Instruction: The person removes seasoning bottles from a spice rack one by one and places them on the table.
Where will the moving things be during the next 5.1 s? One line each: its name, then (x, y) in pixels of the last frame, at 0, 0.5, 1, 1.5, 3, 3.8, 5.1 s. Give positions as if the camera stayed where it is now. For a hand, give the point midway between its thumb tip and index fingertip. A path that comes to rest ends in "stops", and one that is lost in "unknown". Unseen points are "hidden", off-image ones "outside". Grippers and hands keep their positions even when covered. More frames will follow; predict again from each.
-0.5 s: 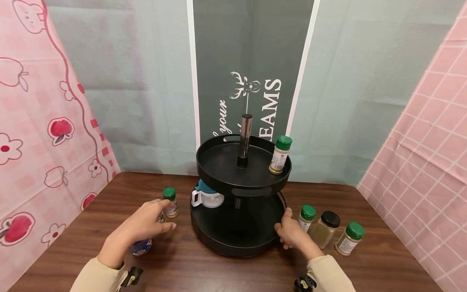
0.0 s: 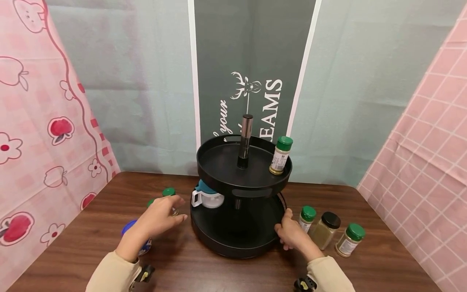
white seasoning jar with teal lid and handle: (209, 195) (209, 195) (210, 195) (210, 195) (206, 188) (199, 183) (178, 200)
left hand: (189, 212) (195, 205) (197, 198) (198, 199) (201, 190) (194, 191) (166, 216)

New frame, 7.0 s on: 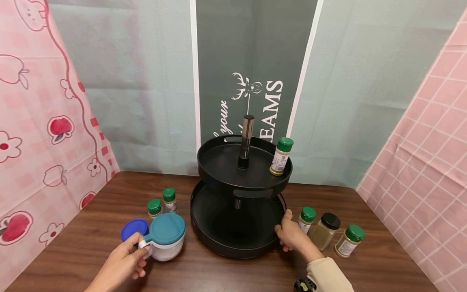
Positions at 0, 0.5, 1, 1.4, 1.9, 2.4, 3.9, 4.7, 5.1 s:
left hand: (150, 252) (148, 261) (144, 265) (152, 250) (192, 228) (199, 220) stops
right hand: (290, 220) (290, 220) (290, 220) (289, 220) (290, 220) (290, 220) (289, 220) (289, 217) (296, 206)

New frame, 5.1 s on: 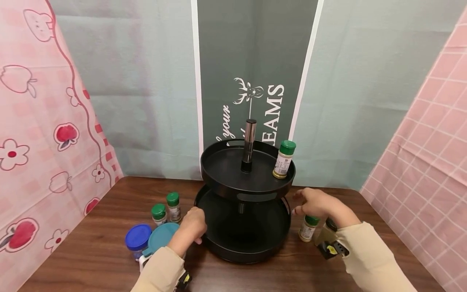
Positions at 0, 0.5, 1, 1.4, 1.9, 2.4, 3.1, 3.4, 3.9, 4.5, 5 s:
green-capped seasoning bottle: (283, 160) (283, 160) (283, 160) (283, 161) (283, 162) (289, 156) (292, 153) (294, 153) (310, 156) (315, 182) (321, 201)
right hand: (300, 208) (309, 173) (300, 146) (287, 148) (286, 149) (291, 143) (296, 140) (297, 139) (312, 143) (318, 173) (323, 193)

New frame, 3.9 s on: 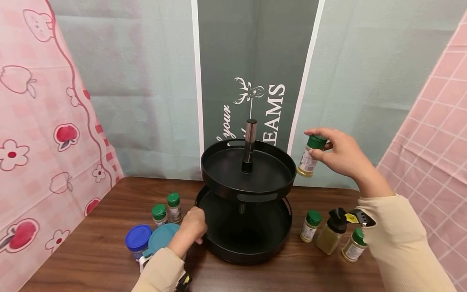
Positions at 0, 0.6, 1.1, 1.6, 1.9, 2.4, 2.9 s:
green-capped seasoning bottle: (311, 157) (316, 182) (322, 202) (323, 220) (321, 230) (317, 239) (318, 244)
right hand: (314, 143) (320, 173) (325, 194) (325, 211) (326, 223) (324, 235) (325, 242)

